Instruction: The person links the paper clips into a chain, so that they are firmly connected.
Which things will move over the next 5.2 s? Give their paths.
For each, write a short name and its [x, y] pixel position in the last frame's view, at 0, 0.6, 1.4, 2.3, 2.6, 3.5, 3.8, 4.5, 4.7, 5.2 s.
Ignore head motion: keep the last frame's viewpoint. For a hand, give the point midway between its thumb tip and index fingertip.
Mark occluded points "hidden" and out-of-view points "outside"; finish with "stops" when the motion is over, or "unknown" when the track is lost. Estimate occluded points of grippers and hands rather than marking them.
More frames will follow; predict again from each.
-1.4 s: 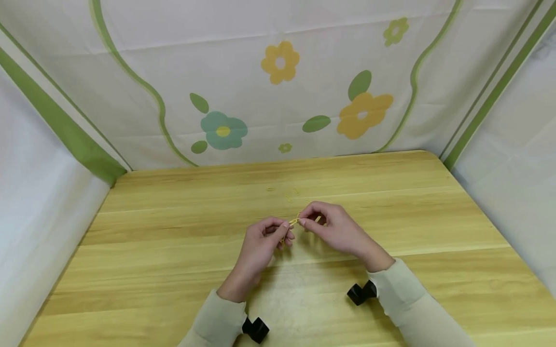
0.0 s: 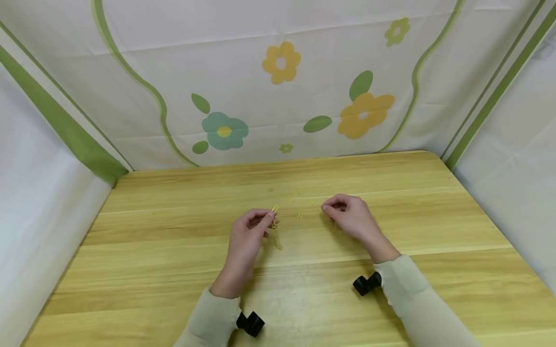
yellow paper clip chain: [275, 227] [268, 223] [272, 221] [279, 232] [281, 235] [282, 238] [283, 239] [282, 230] stops
yellow paper clip: [322, 209] [330, 208] [323, 212] [291, 212] [289, 217] [290, 223] [292, 224] [292, 220] stops
left hand: [274, 215] [266, 212] [273, 216] [283, 223] [287, 226] [288, 229] [289, 230] [284, 227] stops
right hand: [324, 208] [333, 207] [326, 211] [297, 214] [292, 217] [291, 221] [290, 224] [297, 223] stops

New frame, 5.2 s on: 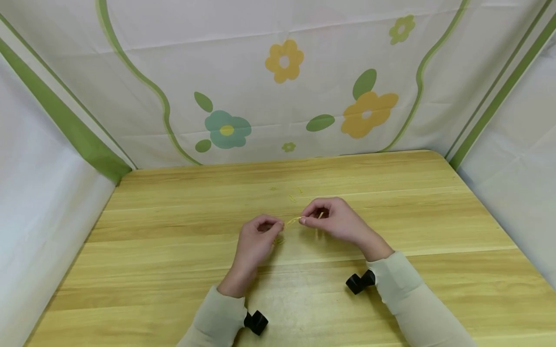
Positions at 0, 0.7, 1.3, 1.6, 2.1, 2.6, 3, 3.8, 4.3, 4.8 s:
yellow paper clip: [302, 214] [302, 214] [302, 214] [302, 214] [300, 215] [301, 213] [294, 207] [288, 213] stops
left hand: [283, 225] [291, 231] [281, 222] [274, 217] [273, 217] [275, 218] [276, 217] [283, 221] stops
right hand: [301, 222] [295, 228] [313, 213] [312, 214] [303, 215] [302, 213] [295, 207] [291, 211] stops

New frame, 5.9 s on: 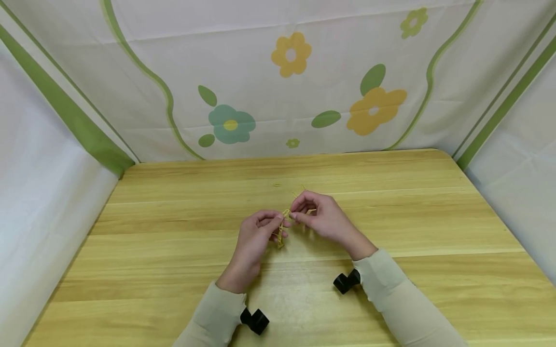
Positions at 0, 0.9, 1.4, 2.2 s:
yellow paper clip chain: [281, 230] [281, 227] [277, 227] [264, 217]
left hand: [283, 217] [285, 218] [275, 212] [265, 207]

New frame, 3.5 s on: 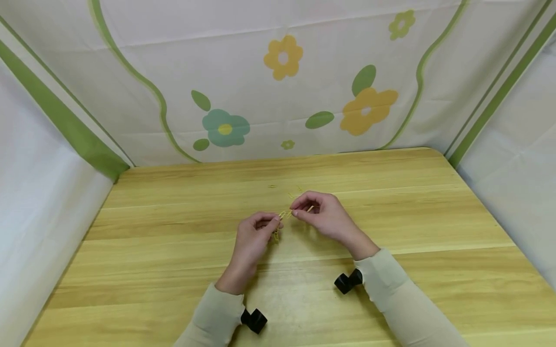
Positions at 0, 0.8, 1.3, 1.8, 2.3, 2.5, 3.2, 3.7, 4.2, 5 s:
yellow paper clip: hidden hidden hidden hidden hidden hidden hidden hidden [309, 198] [302, 212]
right hand: [292, 212] [291, 211] [290, 212] [288, 215] [286, 220] [288, 217] [287, 217] [297, 206] [313, 197] [306, 215]

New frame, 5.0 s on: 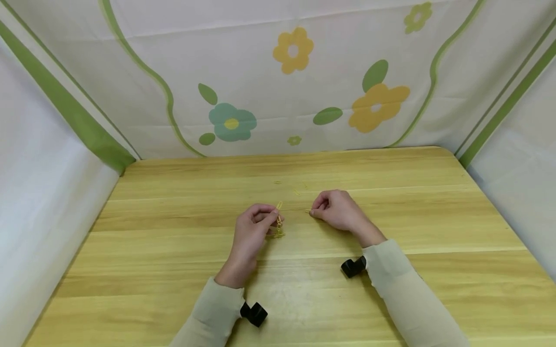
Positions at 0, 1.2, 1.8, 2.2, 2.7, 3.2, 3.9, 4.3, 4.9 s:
yellow paper clip chain: [278, 223] [282, 223] [282, 222] [282, 224] [282, 226] [285, 229] [282, 227] [279, 228] [288, 231]
yellow paper clip: [308, 210] [292, 202] [288, 205] [288, 208] [290, 208] [293, 214] [293, 213] [295, 213] [295, 219]
left hand: [277, 213] [282, 213] [284, 215] [285, 216] [286, 217] [289, 222] [287, 219] [282, 216] [294, 222]
right hand: [313, 213] [295, 206] [290, 207] [290, 209] [290, 209] [292, 210] [296, 216] [302, 216] [297, 222]

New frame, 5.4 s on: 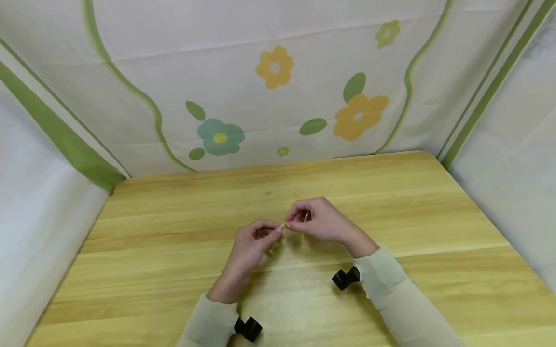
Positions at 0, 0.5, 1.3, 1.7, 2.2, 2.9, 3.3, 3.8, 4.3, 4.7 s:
yellow paper clip: hidden [294, 205] [287, 212] [283, 218] [281, 214] [275, 214] [275, 217] [274, 219] stops
left hand: [282, 231] [269, 224] [266, 222] [265, 222] [266, 223] [269, 223] [271, 224] [272, 227] stops
right hand: [286, 227] [297, 205] [289, 211] [286, 218] [284, 212] [280, 214] [280, 216] [277, 221] stops

